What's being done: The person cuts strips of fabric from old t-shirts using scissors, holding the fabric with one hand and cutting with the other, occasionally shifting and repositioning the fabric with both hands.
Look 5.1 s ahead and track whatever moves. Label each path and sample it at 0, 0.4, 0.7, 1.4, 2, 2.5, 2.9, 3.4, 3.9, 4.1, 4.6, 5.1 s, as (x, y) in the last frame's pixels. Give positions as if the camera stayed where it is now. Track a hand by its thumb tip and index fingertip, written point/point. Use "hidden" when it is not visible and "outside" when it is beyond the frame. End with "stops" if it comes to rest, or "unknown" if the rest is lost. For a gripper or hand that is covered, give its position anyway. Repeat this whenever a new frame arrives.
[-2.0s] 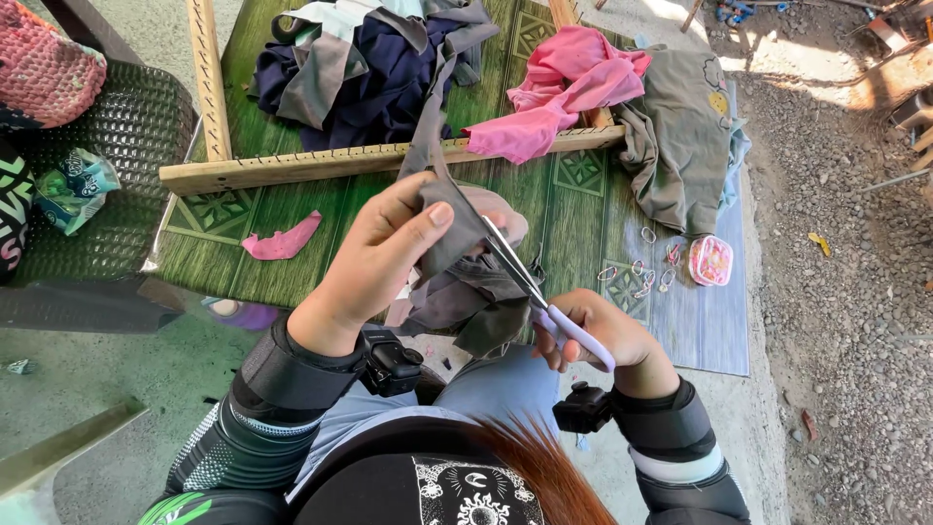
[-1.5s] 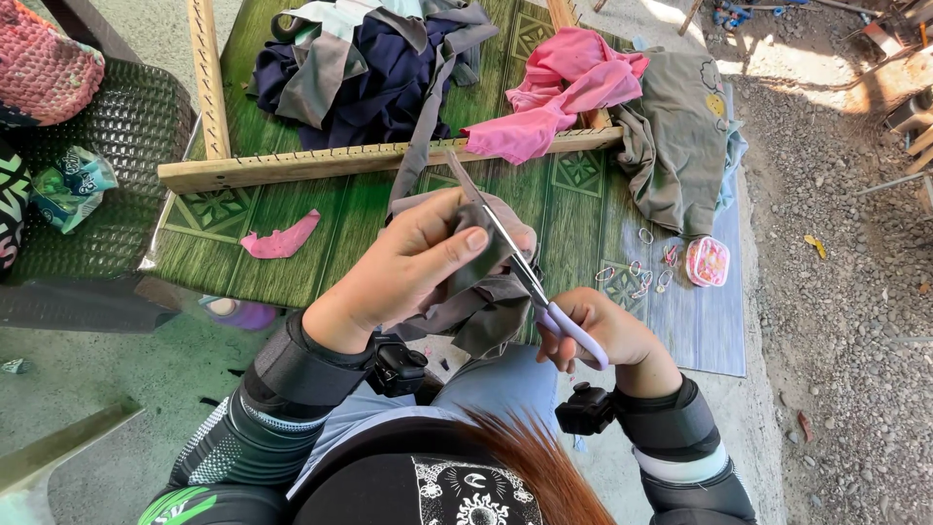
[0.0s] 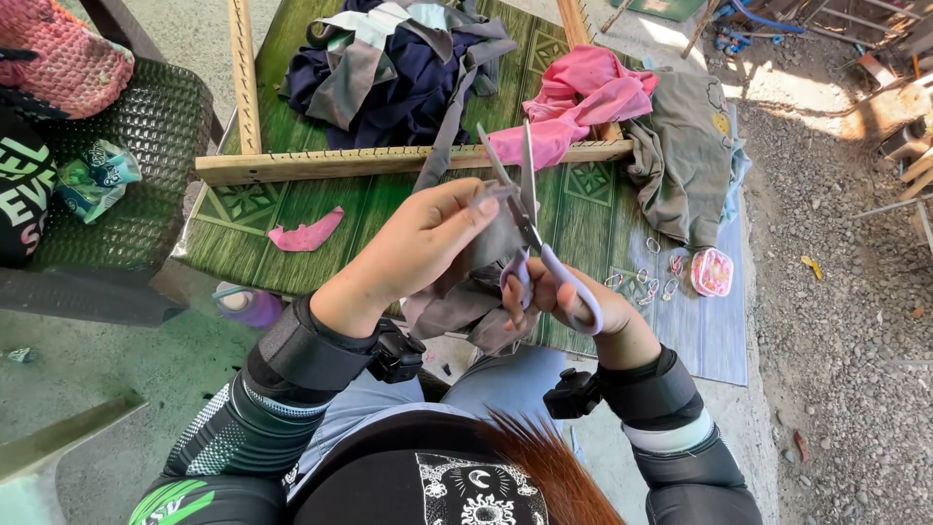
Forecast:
lavender-handled scissors: (535, 245) (531, 261) (526, 272) (525, 284) (549, 285) (544, 310) (535, 294) (536, 283) (538, 277) (543, 275) (610, 213) (804, 149)
grey t-shirt fabric piece: (469, 277) (476, 276) (477, 277) (479, 272) (478, 272) (485, 281) (483, 277) (483, 277) (487, 281) (487, 278) (485, 275) (491, 252)
left hand: (492, 205)/(497, 224) (471, 223)/(472, 190) (493, 226)/(492, 213) (487, 192)/(480, 166) (481, 197)/(479, 172) (496, 207)/(495, 179) (494, 214)/(492, 193) (491, 227)/(491, 209) (501, 232)/(499, 212) (506, 234)/(508, 211) (508, 229)/(498, 204) (462, 302)/(479, 273)
right hand: (579, 297)/(512, 293) (563, 321)/(515, 310) (547, 321)/(515, 311) (517, 333)/(524, 327) (564, 331)/(551, 339) (575, 359)/(545, 364) (566, 339)/(536, 352) (568, 328)/(528, 342) (567, 331)/(533, 334) (571, 333)/(526, 329) (537, 269)/(547, 242) (705, 171)/(714, 160)

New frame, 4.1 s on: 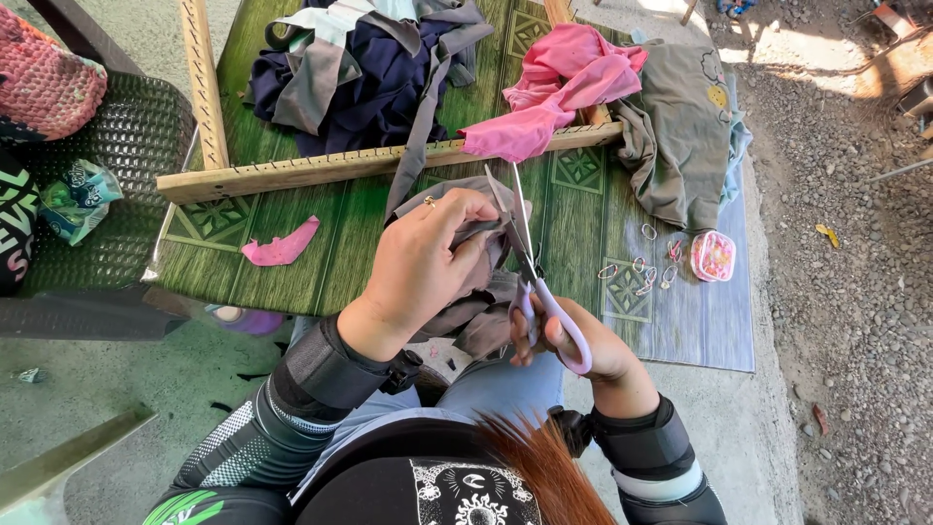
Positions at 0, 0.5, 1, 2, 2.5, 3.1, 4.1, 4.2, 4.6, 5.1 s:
lavender-handled scissors: (531, 273) (593, 204) (794, 120) (474, 83) (507, 232) (924, 133) (532, 245) (576, 193) (866, 122) (848, 104)
grey t-shirt fabric piece: (478, 277) (477, 272) (482, 249) (482, 249) (482, 249) (570, 202) (499, 239) (501, 240) (590, 172) (585, 164)
grey fabric strip with light blue patch: hidden hidden (554, 227) (350, 103) (366, 125) stops
left hand: (487, 235)/(485, 212) (490, 229)/(478, 204) (451, 305)/(466, 275) (371, 202)/(374, 171) (438, 242)/(446, 235) (485, 212)/(503, 182) (430, 222)/(428, 220) (456, 248)/(444, 223) (503, 348)/(478, 183) (426, 181)/(424, 153)
right hand: (561, 332)/(518, 328) (523, 267)/(532, 239) (691, 151)/(700, 140) (472, 135)/(489, 128) (515, 274)/(530, 250) (768, 177)/(782, 165) (507, 284)/(515, 260) (531, 258)/(544, 240) (713, 126)/(754, 129) (742, 118)/(786, 93)

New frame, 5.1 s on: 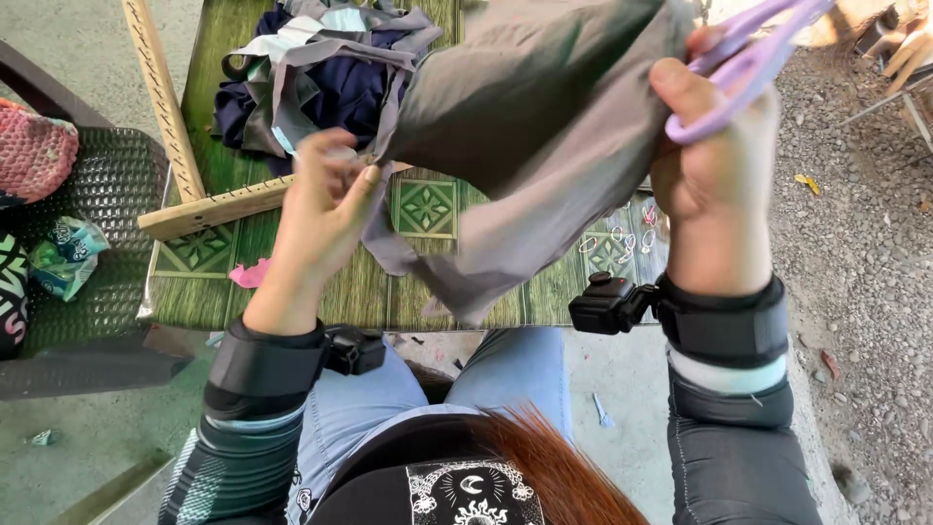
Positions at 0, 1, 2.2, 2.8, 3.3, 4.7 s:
lavender-handled scissors: (758, 51) (730, 37) (633, 150) (558, 261) (570, 258) (571, 262)
grey t-shirt fabric piece: (532, 146) (524, 134) (442, 172) (450, 147) (465, 155) (468, 166)
left hand: (376, 182)/(372, 154) (484, 300)/(491, 275) (467, 216)/(502, 200) (528, 158)/(517, 101) (550, 175)/(538, 114) (562, 209)/(550, 185)
right hand: (663, 78)/(702, 49) (648, 71)/(678, 26) (537, 218)/(567, 186) (574, 317)/(544, 302) (586, 316)/(547, 303) (566, 302)/(550, 310)

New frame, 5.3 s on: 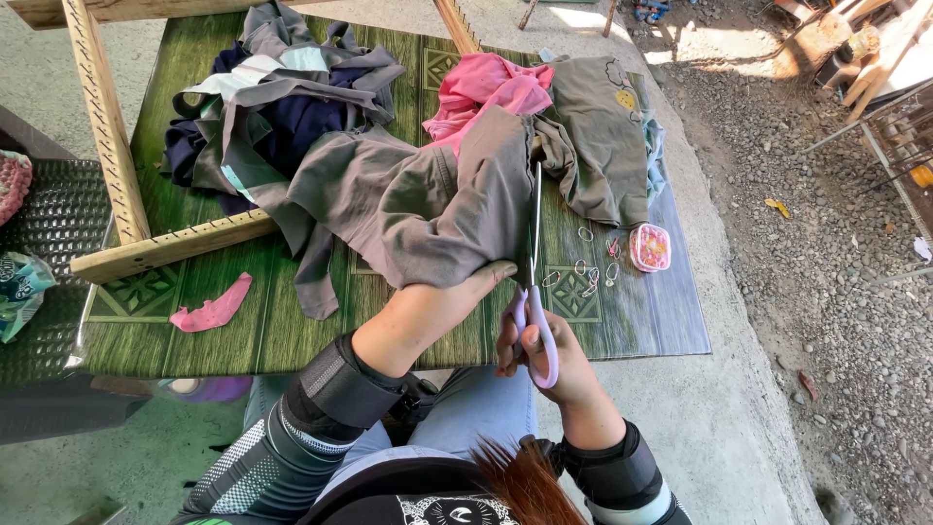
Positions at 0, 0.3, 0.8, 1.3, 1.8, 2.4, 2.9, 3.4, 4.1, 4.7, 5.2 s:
lavender-handled scissors: (529, 284) (530, 287) (543, 273) (546, 272) (582, 255) (599, 185) (616, 116) (488, 352) (446, 344) (446, 343) (438, 317)
grey t-shirt fabric piece: (423, 204) (424, 204) (434, 214) (427, 219) (408, 243) (346, 66) (375, 133) (390, 176) (385, 177) stops
left hand: (510, 272)/(501, 248) (512, 272)/(502, 236) (507, 291)/(504, 259) (507, 303)/(497, 250) (439, 362)/(456, 274) outside (357, 190)/(385, 179) (397, 262)/(412, 259) (398, 281)/(400, 265) stops
right hand: (534, 334)/(509, 337) (528, 334)/(508, 338) (546, 319)/(521, 324) (539, 310)/(527, 330) (521, 288)/(536, 264) (587, 20)/(597, 11) (532, 183)/(559, 159) (507, 385)/(497, 397) (471, 382)/(455, 408) (459, 379)/(460, 411) (455, 342)/(447, 379)

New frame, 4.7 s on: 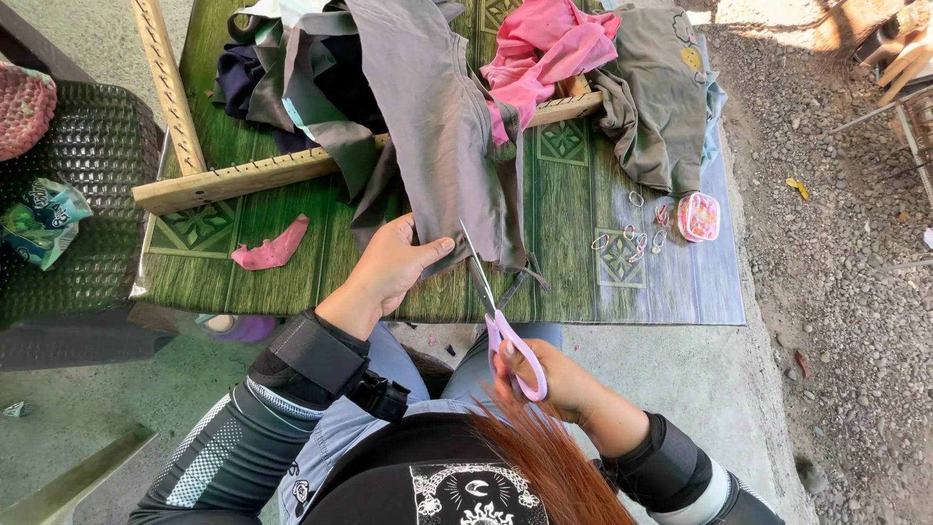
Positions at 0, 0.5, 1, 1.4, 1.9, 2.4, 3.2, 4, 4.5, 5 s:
lavender-handled scissors: (493, 311) (488, 284) (491, 294) (481, 263) (476, 249) (473, 238) (459, 214) (457, 200) (459, 203) (485, 250)
grey t-shirt fabric piece: (442, 139) (439, 137) (439, 136) (436, 138) (436, 134) (439, 129) (440, 121) (441, 125) (432, 114) (450, 135)
left hand: (451, 241)/(455, 224) (455, 239)/(453, 226) (456, 241)/(458, 223) (459, 246)/(461, 221) (461, 254)/(463, 222) (457, 259)/(461, 236) (448, 269)/(455, 236) (446, 291)/(456, 251) (420, 208)/(398, 177) (432, 113)/(448, 129)
right hand: (507, 347)/(502, 378) (506, 311)/(491, 346) (500, 326)/(500, 355) (495, 286)/(485, 321) (493, 270)/(483, 305) (494, 259)/(478, 298) (478, 233)/(462, 273) (474, 213)/(462, 251) (467, 230)/(460, 263) (486, 284)/(486, 309)

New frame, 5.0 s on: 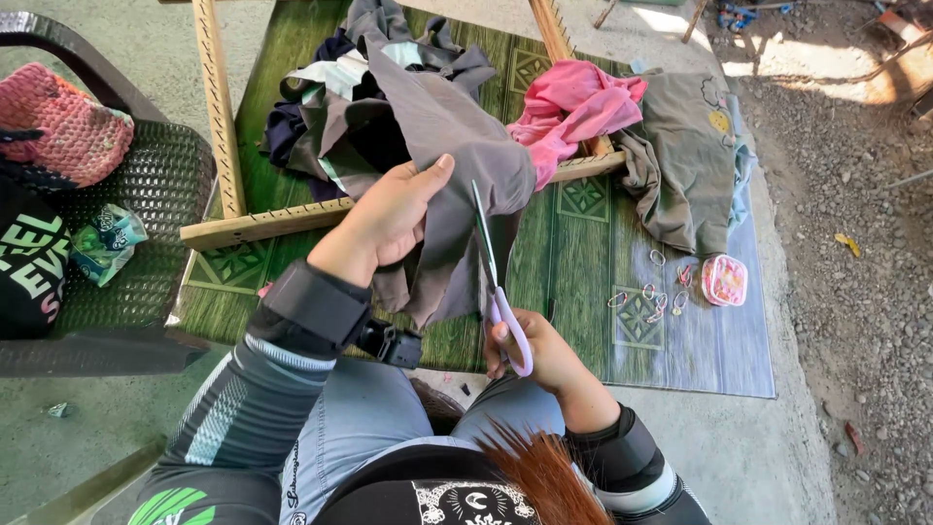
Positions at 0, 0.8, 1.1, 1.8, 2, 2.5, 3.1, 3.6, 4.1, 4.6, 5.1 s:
lavender-handled scissors: (496, 289) (512, 310) (512, 297) (509, 328) (517, 320) (521, 320) (514, 321) (510, 319) (506, 307) (504, 304) (504, 341)
grey t-shirt fabric piece: (464, 182) (462, 184) (468, 201) (465, 220) (477, 225) (472, 232) (457, 238) (433, 235) (444, 231) (444, 226) (452, 234)
left hand: (448, 163)/(463, 176) (480, 252)/(491, 215) (489, 270)/(498, 229) (433, 190)/(455, 205) (448, 221)/(475, 219) (485, 278)/(499, 232) (394, 176)/(455, 186) (408, 209)/(412, 224) (475, 274)/(468, 221) (476, 274)/(463, 201) (405, 203)/(379, 205)
right hand: (494, 323)/(495, 346) (519, 354)/(510, 362) (525, 347)/(513, 360) (509, 370)/(515, 375) (525, 372)/(511, 366) (530, 375)/(514, 372) (514, 365)/(517, 368) (511, 366)/(514, 367) (521, 357)/(503, 357) (514, 358)/(506, 357) (514, 390)/(519, 384)

